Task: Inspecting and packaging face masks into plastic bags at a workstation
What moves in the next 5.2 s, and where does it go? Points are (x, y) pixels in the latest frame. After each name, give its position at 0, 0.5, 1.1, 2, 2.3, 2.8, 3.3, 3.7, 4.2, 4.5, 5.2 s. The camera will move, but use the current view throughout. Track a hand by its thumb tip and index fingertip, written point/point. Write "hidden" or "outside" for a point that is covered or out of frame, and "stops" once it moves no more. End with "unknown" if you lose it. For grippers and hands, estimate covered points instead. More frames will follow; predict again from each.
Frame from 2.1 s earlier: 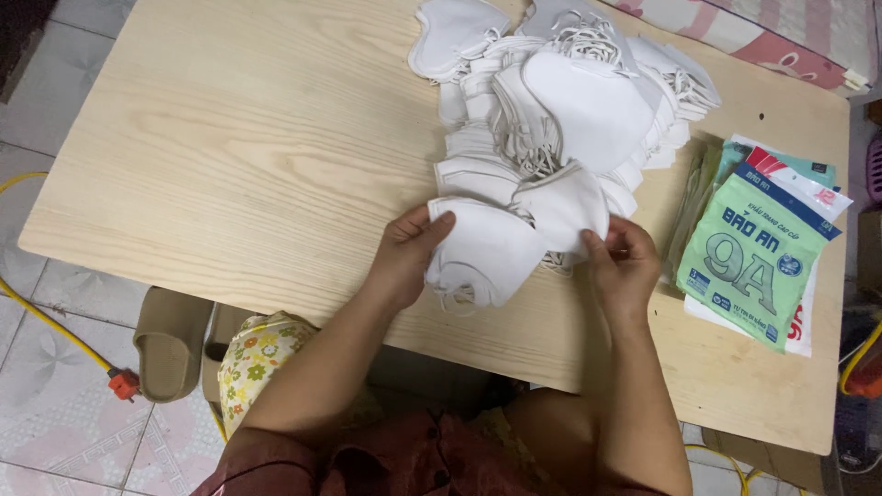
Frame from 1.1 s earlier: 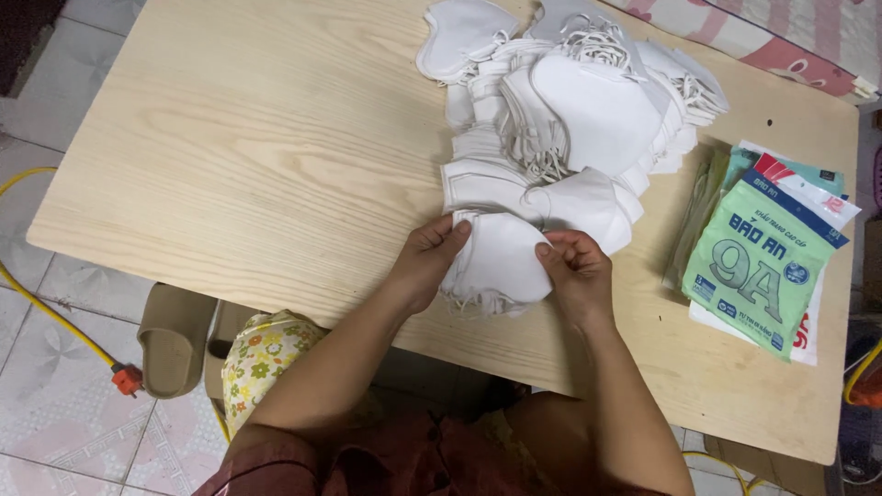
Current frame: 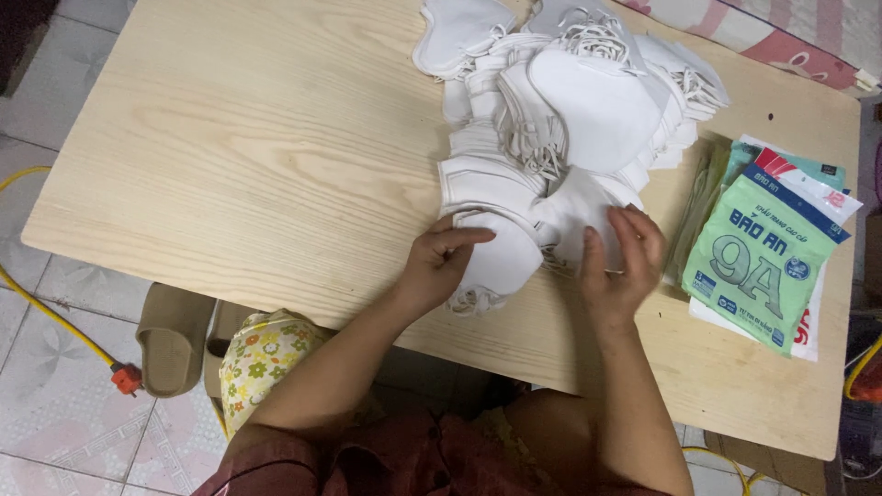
white face mask: (579, 214) (500, 276) (499, 270) (495, 269) hidden hidden hidden hidden hidden hidden hidden
white face mask: hidden (590, 217) (574, 214) (586, 228) (542, 269) (499, 279) (499, 267) (501, 267) hidden hidden hidden
white face mask: hidden hidden hidden hidden hidden (581, 217) (581, 217) (571, 225) (552, 265) (500, 267) (497, 263)
right hand: (590, 229)/(609, 211) (527, 264)/(528, 247) (584, 228)/(613, 199) (602, 235)/(620, 228) (557, 271)/(569, 262) (509, 271)/(515, 261) (571, 235)/(607, 204) (571, 237)/(606, 210) (562, 258)/(581, 251) (500, 262)/(517, 260) (581, 233)/(615, 209)

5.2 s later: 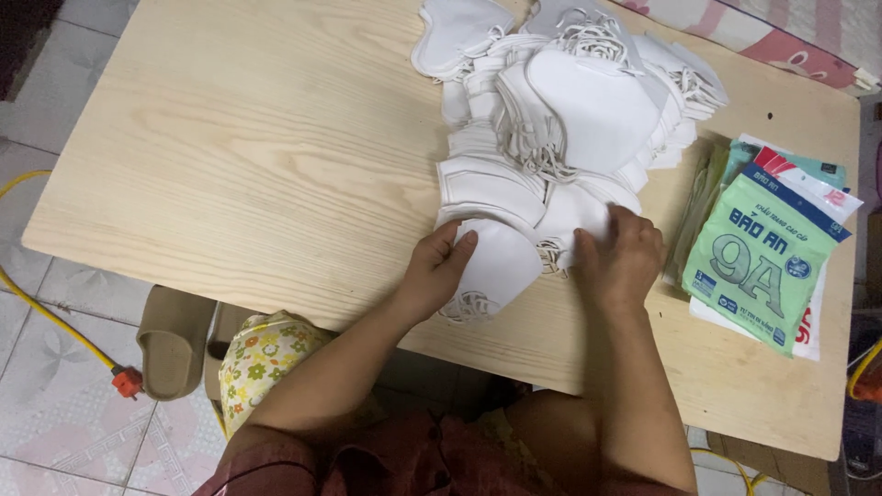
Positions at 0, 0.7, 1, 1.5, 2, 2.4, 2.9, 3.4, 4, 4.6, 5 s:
white face mask: (575, 216) (586, 222) (574, 222) (575, 224) (583, 239) (510, 264) (497, 266) hidden hidden hidden hidden
white face mask: hidden hidden hidden hidden hidden hidden (571, 214) (575, 220) (490, 270) (496, 269) hidden
right hand: (580, 234)/(614, 210) (622, 231)/(631, 233) (584, 238)/(604, 222) (579, 237)/(606, 220) (598, 242)/(611, 234) (531, 276)/(544, 241) (563, 233)/(586, 213) (581, 242)/(597, 221) (520, 281)/(523, 256) (552, 249)/(564, 229) (586, 238)/(615, 212)

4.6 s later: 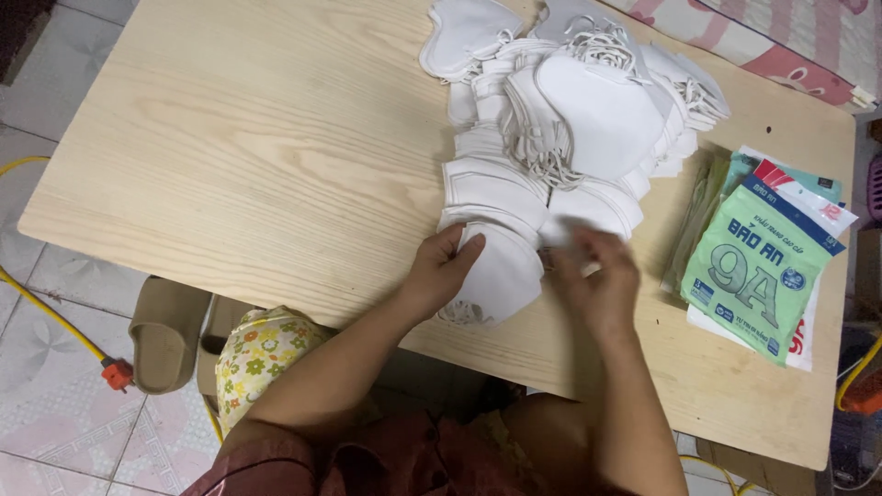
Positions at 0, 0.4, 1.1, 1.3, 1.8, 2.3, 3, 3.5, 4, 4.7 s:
stack of white face masks: (496, 271) (497, 271) (492, 272) (490, 272) (503, 273) (514, 277) (506, 291) (514, 282) (536, 283) (523, 284)
white face mask: (586, 218) (576, 227) (600, 225) (570, 250) (502, 275) (507, 278) hidden hidden hidden hidden
white face mask: hidden hidden hidden hidden (591, 221) (576, 227) (570, 247) (504, 279) hidden hidden
white face mask: hidden hidden hidden hidden hidden hidden hidden (591, 220) (580, 229) (520, 278)
left hand: (467, 239)/(479, 242) (467, 239)/(479, 244) (467, 238)/(479, 243) (465, 234)/(475, 247) (486, 247)/(485, 225) (482, 253)/(498, 246) (480, 232)/(495, 240) (480, 240)/(489, 244) (486, 241)/(493, 234) (493, 243)/(510, 235)
right hand: (556, 253)/(569, 233) (589, 244)/(619, 219) (650, 238)/(661, 242) (620, 242)/(628, 241) (545, 249)/(551, 252) (590, 237)/(619, 223) (613, 250)/(623, 248) (561, 242)/(577, 237) (601, 243)/(619, 235) (527, 278)/(535, 271)

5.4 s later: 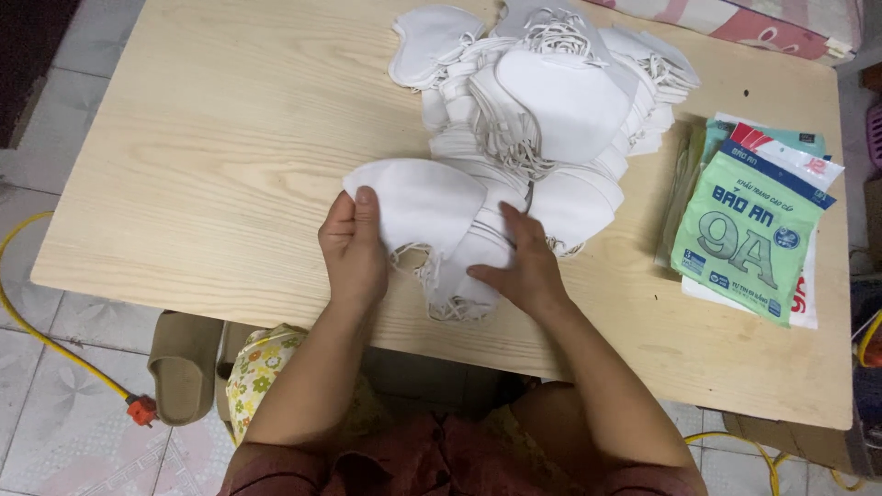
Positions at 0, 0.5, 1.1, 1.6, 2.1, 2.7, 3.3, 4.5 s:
stack of white face masks: (475, 269) (545, 236) (562, 217) stops
white face mask: (418, 204) (427, 210) (481, 257) (484, 265) (478, 261) hidden hidden hidden
white face mask: hidden hidden (551, 235) (546, 260) (548, 303) (493, 274) (490, 265) hidden
white face mask: hidden hidden hidden hidden hidden hidden (548, 243) (517, 297)
left hand: (361, 190)/(380, 185) (373, 193)/(391, 192) (446, 238)/(458, 232) (455, 241)/(470, 238) (455, 240)/(472, 236) (463, 245)/(480, 242) (459, 242)/(475, 238) (450, 244)/(463, 241)
right hand: (473, 270)/(504, 204) (553, 243)/(588, 196) (559, 231)/(575, 211) (561, 255)/(569, 244) (562, 265)/(566, 255) (510, 249)/(515, 247) (554, 233)/(567, 222) (535, 260)/(539, 251)

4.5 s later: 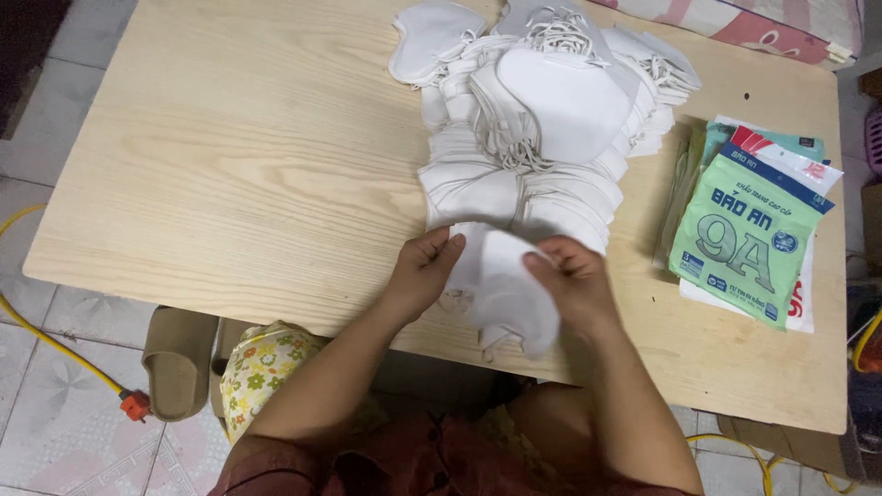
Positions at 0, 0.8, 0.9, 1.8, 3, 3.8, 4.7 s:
white face mask: (515, 296) (509, 317) (509, 317) (509, 317) (509, 317) (505, 310) hidden
small bunch of white face masks: (466, 258) (465, 234) (458, 230) (464, 236) (474, 236) (481, 274) (489, 279)
left hand: (448, 243)/(462, 240) (426, 214)/(439, 202) (414, 207)/(427, 196) (427, 210)/(439, 200) (433, 217)/(442, 206) (471, 252)/(484, 240) (472, 253)/(483, 238)
right hand: (534, 259)/(538, 251) (521, 277)/(540, 242) (509, 286)/(528, 251) (530, 257)/(543, 223) (502, 291)/(511, 264) (520, 300)/(529, 288) (552, 231)/(569, 214)

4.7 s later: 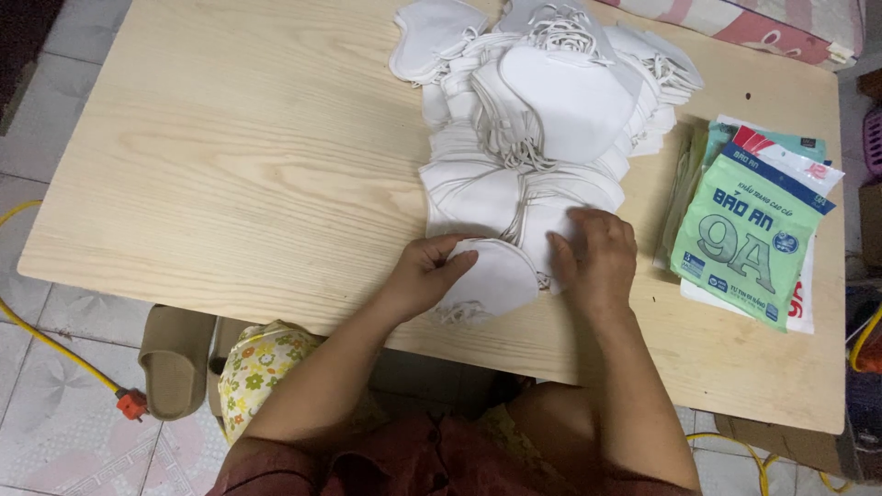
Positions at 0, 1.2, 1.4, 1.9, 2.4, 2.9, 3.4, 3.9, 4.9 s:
small bunch of white face masks: (489, 280) (483, 263) (477, 261) (484, 274) (483, 272) (480, 274) (485, 272) (481, 269) (492, 277)
white face mask: (554, 234) (596, 268) (609, 297) (488, 278) (484, 274) (481, 275) hidden hidden hidden
white face mask: hidden hidden hidden hidden hidden (570, 231) (556, 244) (583, 253) (495, 278)
left hand: (472, 254)/(483, 239) (457, 239)/(465, 222) (456, 239)/(465, 222) (463, 238)/(474, 239) (463, 236)/(475, 242) (460, 227)/(476, 239) (460, 249)/(469, 245) (453, 246)/(462, 240) (467, 258)/(472, 249)
right hand: (552, 232)/(570, 215) (650, 269)/(672, 271) (669, 284)/(692, 283) (515, 257)/(522, 249) (509, 246)/(516, 242) (505, 253)/(510, 245) (549, 262)/(575, 229) (600, 260)/(622, 245) (547, 229)/(568, 214)

